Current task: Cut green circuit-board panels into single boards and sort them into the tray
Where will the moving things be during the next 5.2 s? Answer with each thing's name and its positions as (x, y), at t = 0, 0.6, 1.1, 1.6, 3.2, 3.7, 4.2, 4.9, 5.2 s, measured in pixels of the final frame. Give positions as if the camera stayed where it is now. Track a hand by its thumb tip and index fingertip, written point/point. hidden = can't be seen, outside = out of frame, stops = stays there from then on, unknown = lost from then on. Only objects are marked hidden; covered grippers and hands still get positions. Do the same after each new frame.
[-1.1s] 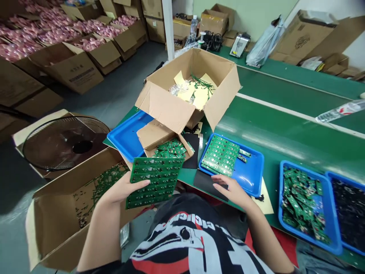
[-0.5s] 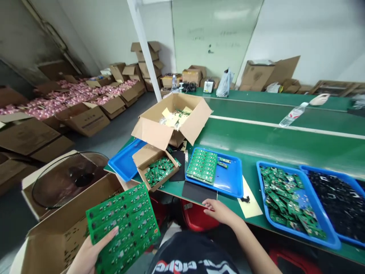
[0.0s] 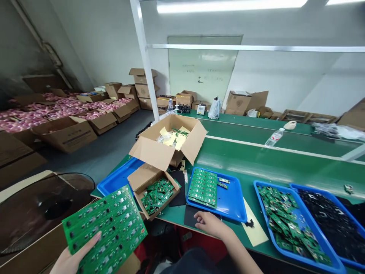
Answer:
green circuit-board panel: (106, 232) (96, 247) (136, 188) (140, 204) (131, 224) (130, 225) outside outside outside
blue-handled cutters: hidden hidden hidden hidden hidden hidden (167, 202) (97, 251) (73, 258)
small cardboard box of cut boards: (156, 194) (156, 194) (162, 197) (165, 201) (163, 204) stops
left hand: (105, 236)/(99, 227) (90, 243)/(90, 239) (130, 185)/(135, 186) (136, 207)/(136, 204) (123, 225)/(130, 221) (122, 229)/(128, 224) outside outside outside
right hand: (197, 227)/(194, 220) (173, 230)/(172, 225) (169, 205)/(172, 205) (177, 207)/(177, 203) unknown

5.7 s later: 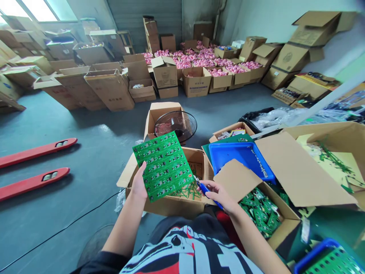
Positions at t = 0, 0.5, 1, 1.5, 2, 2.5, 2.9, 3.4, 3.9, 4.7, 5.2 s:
green circuit-board panel: (163, 166) (168, 169) (169, 171) (168, 171) (167, 173) (167, 174) (168, 175) (168, 174) (168, 174) (166, 173) (164, 174)
blue-handled cutters: (206, 191) (212, 196) (213, 197) (211, 196) (209, 196) (210, 197) (209, 198) (208, 197) (208, 195) (206, 195) (205, 195)
left hand: (147, 162)/(156, 157) (153, 166)/(161, 161) (154, 166)/(164, 162) (153, 167)/(162, 165) (166, 181)/(164, 171) (164, 181)/(162, 171) stops
right hand: (205, 195)/(199, 183) (212, 200)/(204, 189) (213, 201)/(204, 190) (210, 199)/(204, 190) (207, 197)/(203, 191) (209, 199)/(204, 191) (208, 200)/(201, 192) (208, 199)/(201, 192) (207, 197)/(202, 191) (205, 197)/(200, 191) (201, 196)/(198, 190)

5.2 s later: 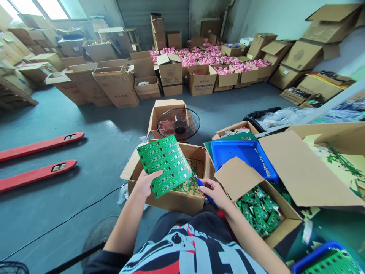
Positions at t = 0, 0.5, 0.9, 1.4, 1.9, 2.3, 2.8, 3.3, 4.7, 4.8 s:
green circuit-board panel: (165, 166) (163, 167) (164, 170) (167, 172) (168, 173) (168, 174) stops
blue-handled cutters: (204, 188) (198, 185) (207, 184) (203, 183) (203, 184) (199, 182) (198, 182) (203, 183) (198, 174) (201, 173)
left hand: (164, 172)/(161, 164) (164, 172)/(161, 165) (159, 176)/(157, 166) (161, 178)/(162, 167) (162, 181)/(162, 168) (166, 180)/(164, 170) (168, 181)/(166, 173) (165, 185)/(165, 172) (169, 179)/(169, 171) (167, 180)/(167, 170)
right hand: (200, 189)/(197, 183) (195, 189)/(194, 183) (205, 187)/(200, 177) (202, 186)/(196, 176) (200, 187)/(196, 179) (197, 187)/(194, 177) (195, 187)/(193, 177) (200, 186)/(196, 176) (196, 176)/(193, 168) (200, 175)/(194, 168)

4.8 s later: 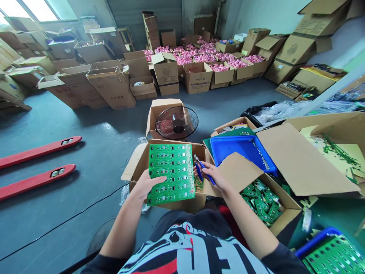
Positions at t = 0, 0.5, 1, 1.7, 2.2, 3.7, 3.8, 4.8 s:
green circuit-board panel: (171, 173) (172, 173) (173, 173) (174, 171) (172, 175) (168, 172) (168, 172) (163, 168)
blue-handled cutters: (201, 169) (202, 167) (202, 166) (199, 163) (203, 166) (203, 179) (203, 178) (200, 181)
left hand: (167, 178)/(168, 168) (166, 178)/(168, 167) (168, 178)/(168, 167) (173, 176)/(171, 170) (168, 181)/(168, 169) (164, 178)/(162, 167) (165, 177)/(162, 166) (161, 173)/(156, 159)
right hand: (200, 171)/(194, 165) (201, 169)/(196, 162) (199, 166)/(196, 161) (195, 165)/(194, 158) (200, 166)/(197, 161) (199, 181)/(194, 175) (197, 179)/(193, 171) (196, 182)/(191, 175)

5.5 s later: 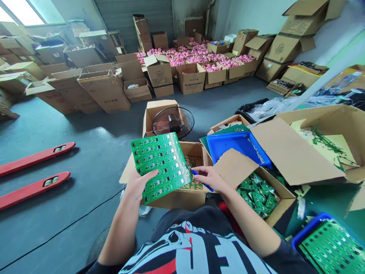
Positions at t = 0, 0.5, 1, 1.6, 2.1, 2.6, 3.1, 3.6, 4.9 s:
green circuit-board panel: (161, 167) (160, 166) (162, 164) (156, 164) (157, 165) (153, 160) (148, 160) (152, 161) (174, 195)
blue-handled cutters: (198, 177) (194, 175) (192, 174) (199, 181) (199, 181) (194, 178) (197, 180) (198, 186) (207, 199)
thin green edge strip: hidden hidden hidden hidden hidden (183, 152) (194, 164) hidden hidden
left hand: (160, 170)/(155, 161) (161, 169)/(157, 161) (162, 169)/(159, 163) (155, 168)/(146, 156) (157, 168)/(147, 155) (157, 166)/(149, 158) (148, 162)/(143, 159) (147, 164)/(146, 160) (169, 189)/(176, 179)
right hand: (193, 178)/(189, 173) (190, 177)/(186, 170) (187, 177)/(184, 171) (196, 183)/(189, 178) (195, 184)/(189, 177) (190, 180)/(187, 174) (193, 182)/(191, 178) (192, 184)/(189, 183) (200, 186)/(196, 192)

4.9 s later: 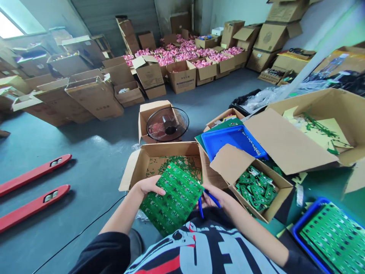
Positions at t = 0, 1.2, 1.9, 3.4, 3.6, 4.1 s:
green circuit-board panel: (171, 199) (155, 166) (155, 167) (158, 168) (161, 169) (157, 170)
blue-handled cutters: (205, 199) (202, 192) (204, 193) (203, 183) (203, 186) (199, 184)
left hand: (165, 194)/(172, 183) (149, 174)/(144, 159) (150, 175)/(145, 160) (156, 176)/(150, 161) (157, 178)/(151, 162) (158, 179)/(151, 164)
right hand: (197, 187)/(193, 194) (198, 197)/(192, 196) (199, 196)/(194, 198) (196, 185)/(193, 188) (196, 188)/(198, 195) (193, 187)/(200, 193)

